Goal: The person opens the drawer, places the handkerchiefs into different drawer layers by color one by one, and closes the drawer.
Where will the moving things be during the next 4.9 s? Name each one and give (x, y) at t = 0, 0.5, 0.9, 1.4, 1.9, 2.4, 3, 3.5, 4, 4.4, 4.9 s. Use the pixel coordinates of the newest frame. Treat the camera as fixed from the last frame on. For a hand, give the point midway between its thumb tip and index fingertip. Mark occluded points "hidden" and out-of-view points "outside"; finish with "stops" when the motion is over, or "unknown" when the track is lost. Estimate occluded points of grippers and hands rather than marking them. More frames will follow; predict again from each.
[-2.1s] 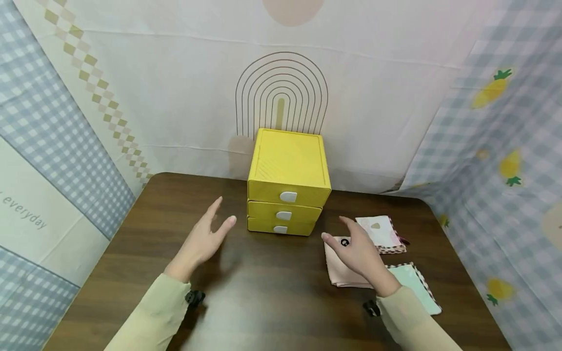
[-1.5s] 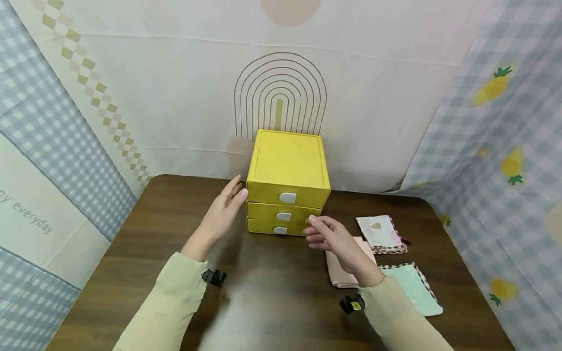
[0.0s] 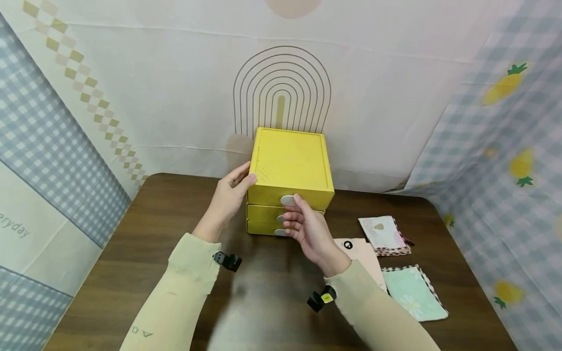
yellow drawer with white handle: (289, 199) (289, 200) (289, 210) (289, 216) (288, 220) stops
right hand: (292, 201) (290, 204) (291, 218) (293, 232) (293, 242) (326, 259) (367, 230) (381, 221) (390, 226) (391, 230) (392, 232)

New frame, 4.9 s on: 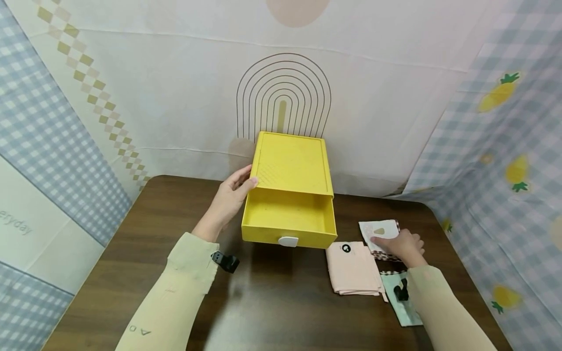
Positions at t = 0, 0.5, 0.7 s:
white handkerchief with checkered trim: (380, 235) (383, 236) (388, 224)
right hand: (390, 236) (396, 225) (399, 212)

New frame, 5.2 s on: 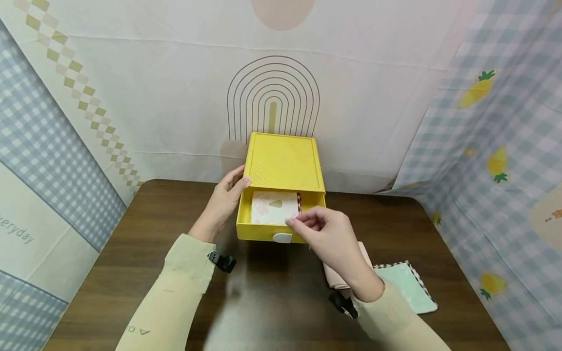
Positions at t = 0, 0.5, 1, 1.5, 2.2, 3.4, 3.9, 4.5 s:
yellow drawer with white handle: (281, 229) (282, 229) (281, 223) (282, 209) (282, 200) stops
right hand: (294, 224) (287, 242) (288, 234) (289, 219) (288, 207) (287, 223) (281, 220) (279, 221)

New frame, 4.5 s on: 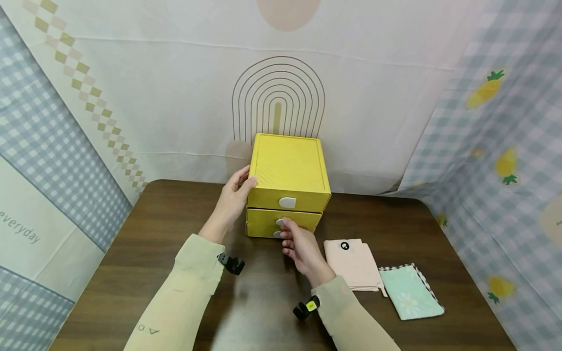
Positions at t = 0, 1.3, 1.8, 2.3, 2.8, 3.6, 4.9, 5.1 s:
yellow drawer with white handle: (282, 219) (283, 229) (284, 236) (284, 241) stops
right hand: (283, 222) (285, 241) (285, 254) (285, 264) (284, 264) (321, 270) (363, 257) (363, 257)

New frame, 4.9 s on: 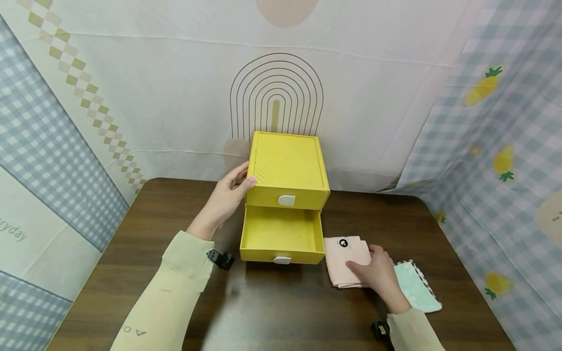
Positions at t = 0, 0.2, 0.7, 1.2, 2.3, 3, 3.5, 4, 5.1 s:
pink handkerchief with black logo: (348, 261) (348, 261) (346, 260) (346, 259) (371, 224) (299, 217) (279, 222) (276, 226) (274, 229)
right hand: (361, 254) (361, 254) (359, 256) (358, 255) (381, 220) (311, 208) (292, 219) (289, 222) (293, 224)

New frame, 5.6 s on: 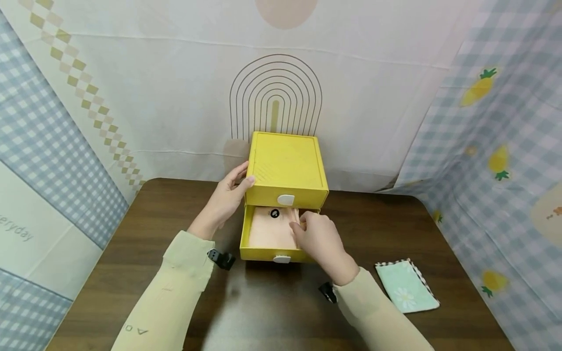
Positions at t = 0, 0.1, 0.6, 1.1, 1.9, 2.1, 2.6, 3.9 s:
yellow drawer with white handle: (281, 252) (281, 252) (281, 252) (281, 252) (281, 249) (281, 249) (281, 249) (280, 227)
right hand: (297, 227) (299, 224) (293, 222) (288, 241) (282, 267) (282, 264) (282, 263) (282, 239)

